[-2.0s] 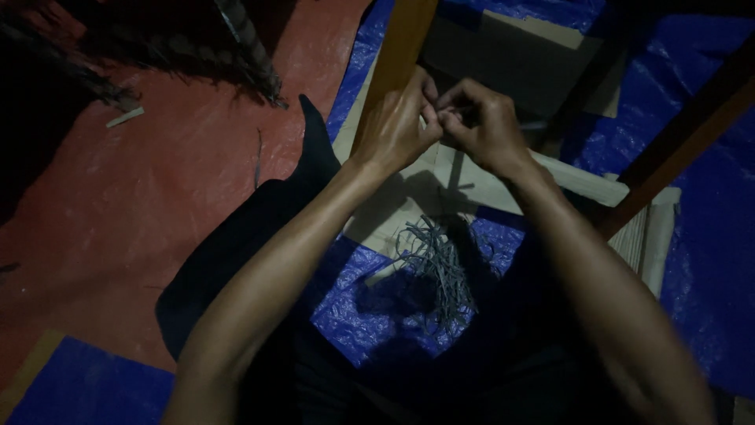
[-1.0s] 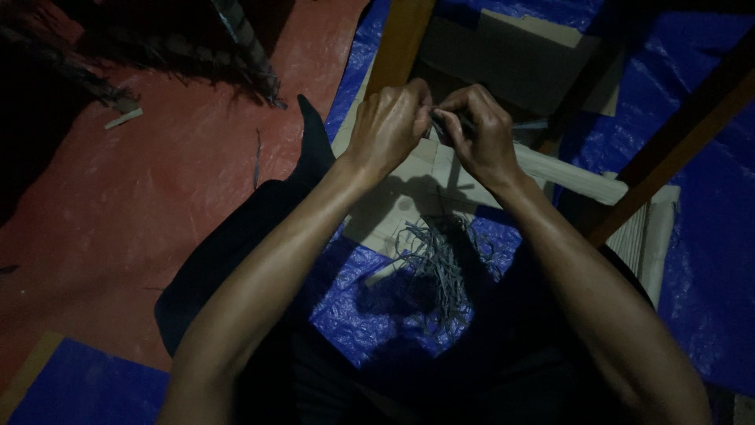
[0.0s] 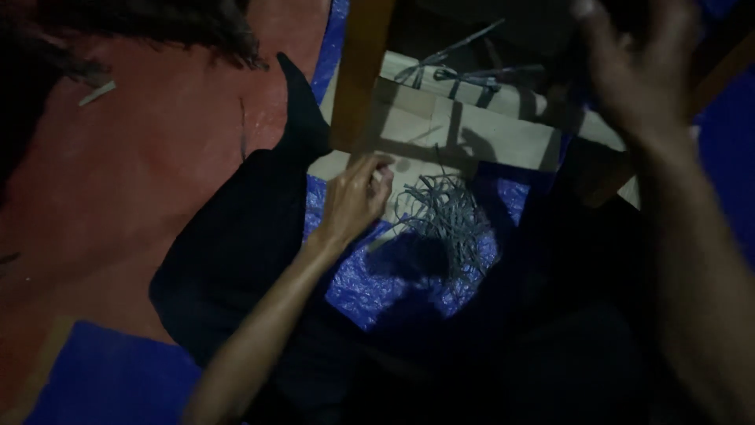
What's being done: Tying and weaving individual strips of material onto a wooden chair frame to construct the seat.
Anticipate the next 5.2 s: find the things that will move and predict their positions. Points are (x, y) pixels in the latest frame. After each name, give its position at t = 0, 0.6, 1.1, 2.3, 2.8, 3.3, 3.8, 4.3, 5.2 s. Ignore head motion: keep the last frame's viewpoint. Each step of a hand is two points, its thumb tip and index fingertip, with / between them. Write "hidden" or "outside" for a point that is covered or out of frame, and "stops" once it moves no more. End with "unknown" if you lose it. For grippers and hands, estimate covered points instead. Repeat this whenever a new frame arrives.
gray plastic tying strip: hidden hidden hidden hidden hidden (437, 208) (486, 141) (539, 89) (552, 75)
left hand: (386, 176)/(386, 166) (441, 219)/(443, 215) (424, 217)/(429, 207) (451, 197)/(448, 169) (442, 225)/(444, 215) (435, 222)/(432, 219) (478, 165)/(472, 163) (529, 96)/(526, 94) (474, 153)/(466, 126)
right hand: (582, 10)/outside (569, 111)/(584, 93) (568, 122)/(572, 109) (563, 141)/(567, 130) (541, 167)/(549, 161) (535, 170)/(543, 164) (549, 145)/(552, 137) (561, 85)/(554, 78) (603, 58)/(601, 69)

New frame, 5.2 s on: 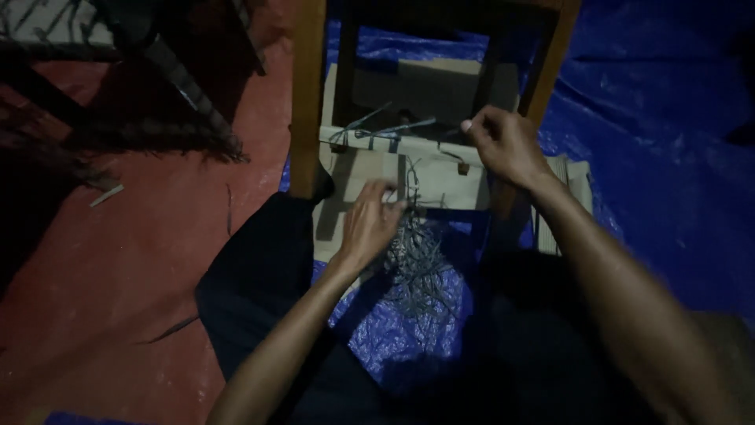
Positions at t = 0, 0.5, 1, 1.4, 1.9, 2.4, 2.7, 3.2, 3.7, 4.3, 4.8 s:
gray plastic tying strip: (442, 144) (445, 138) (446, 136) (462, 156) (448, 169) (435, 158) (433, 158) (432, 155) (429, 158) (427, 164) (437, 156)
left hand: (403, 207)/(394, 188) (423, 119)/(436, 109) (404, 166)/(410, 165) (412, 178)/(411, 173) (420, 178)/(415, 169) (419, 178)/(418, 173) (407, 182)/(418, 193) (414, 193)/(418, 211) (433, 170)/(426, 177) (439, 122)/(434, 132) (440, 140)/(428, 146)
right hand: (471, 130)/(474, 136) (463, 98)/(458, 109) (469, 114)/(462, 128) (504, 122)/(502, 132) (479, 144)/(479, 148) (442, 141)/(444, 142) (451, 128)/(451, 132) (448, 134)/(449, 144) (442, 147)/(444, 159) (427, 182)/(417, 193) (428, 195)/(424, 198)

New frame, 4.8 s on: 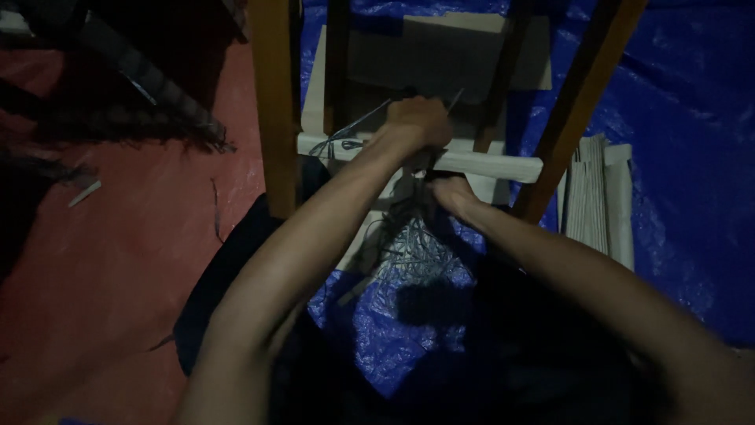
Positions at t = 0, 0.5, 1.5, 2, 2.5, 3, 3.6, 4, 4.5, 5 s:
gray plastic tying strip: (440, 144) (446, 129) (432, 144) (430, 141) (436, 135) (428, 142) (434, 130) (432, 138) stops
left hand: (443, 128)/(429, 134) (444, 125)/(447, 131) (414, 166)/(416, 163) (424, 154)/(427, 150) (438, 115)/(437, 111) (424, 160)/(423, 155) (418, 137)/(426, 130) (419, 144)/(429, 129) (421, 146)/(436, 137) (410, 167)/(411, 166)
right hand: (432, 185)/(426, 189) (433, 170)/(439, 187) (436, 111)/(436, 112) (434, 121)/(433, 120) (437, 132)/(437, 148) (439, 119)/(438, 135) (437, 121)/(439, 137) (435, 136)/(438, 136) (442, 129)/(456, 141) (461, 116)/(455, 111)

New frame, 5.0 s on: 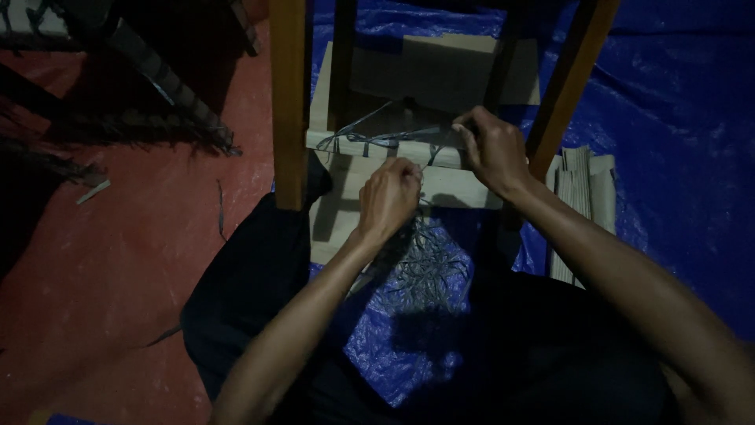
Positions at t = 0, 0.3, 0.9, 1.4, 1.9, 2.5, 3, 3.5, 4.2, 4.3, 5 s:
left hand: (415, 176)/(415, 176) (411, 181)/(415, 182) (413, 184)/(414, 189) (436, 139)/(429, 142) (438, 136)/(433, 133) (427, 154)/(431, 136) (428, 150)/(426, 131) (428, 148)/(430, 142) (433, 147)/(428, 141) (432, 146)/(428, 140) (421, 141)/(422, 138)
right hand: (464, 130)/(459, 125) (451, 139)/(451, 149) (446, 128)/(453, 139) (444, 141)/(442, 141) (440, 145)/(439, 150) (440, 148)/(441, 150) (446, 149)/(440, 139) (452, 146)/(452, 147) (450, 147)/(449, 148) (449, 147)/(449, 149) (444, 160)/(456, 159)

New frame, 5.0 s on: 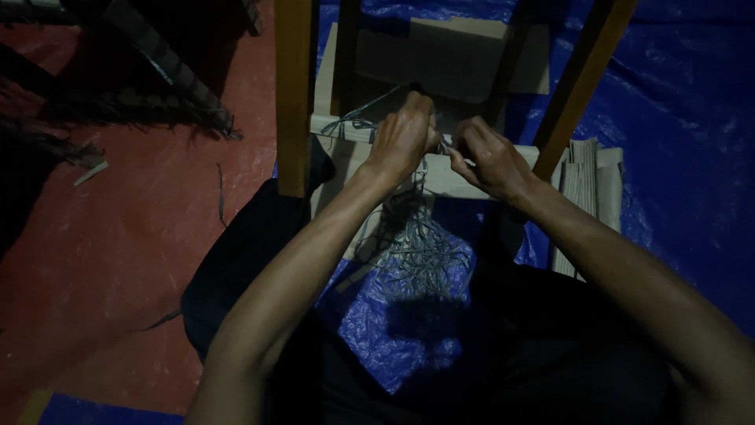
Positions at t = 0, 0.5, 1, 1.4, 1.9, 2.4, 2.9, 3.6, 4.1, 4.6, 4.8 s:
gray plastic tying strip: hidden hidden hidden hidden (393, 246) (385, 230) (391, 216) (424, 169) (476, 100) (503, 116) (471, 148)
left hand: (425, 127)/(427, 124) (426, 125)/(430, 109) (380, 252)/(381, 240) (414, 244)/(410, 224) (377, 243)/(375, 244) (380, 234)/(383, 225) (390, 219)/(381, 226) (400, 200)/(390, 211) (390, 255)/(388, 239) (437, 185)/(431, 166) (444, 154)/(434, 149)
right hand: (449, 147)/(461, 146) (447, 154)/(462, 148) (455, 157)/(465, 137) (451, 160)/(460, 138) (452, 160)/(460, 139) (453, 159)/(459, 137) (503, 104)/(503, 94) (457, 151)/(460, 164) (568, 67)/(562, 70) (528, 88)/(528, 85) (502, 116)/(494, 120)

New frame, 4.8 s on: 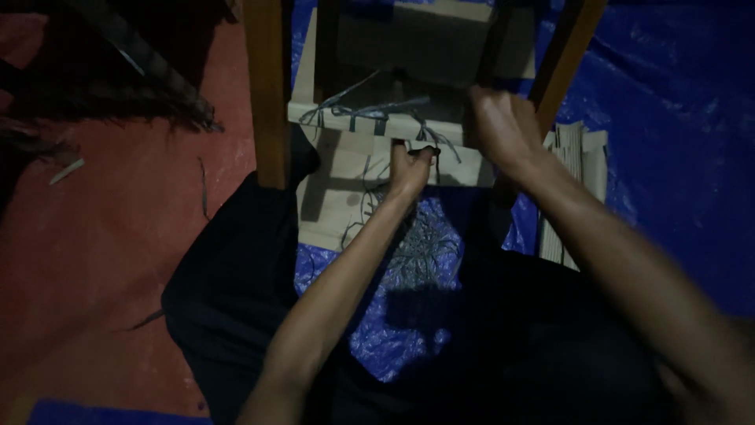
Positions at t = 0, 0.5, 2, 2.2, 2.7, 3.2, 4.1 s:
gray plastic tying strip: (454, 142) (453, 149) (452, 143) (448, 144) (441, 143) stops
left hand: (429, 148)/(419, 144) (437, 148)/(443, 147) (434, 169)/(435, 178) (436, 171)/(437, 179) (431, 159)/(432, 170) (437, 114)/(435, 113) (446, 139)/(435, 140)
right hand: (485, 109)/(477, 113) (480, 120)/(467, 113) (476, 132)/(472, 135) (468, 120)/(471, 124) (445, 125)/(445, 129) (441, 156)/(441, 161) (454, 113)/(439, 121)

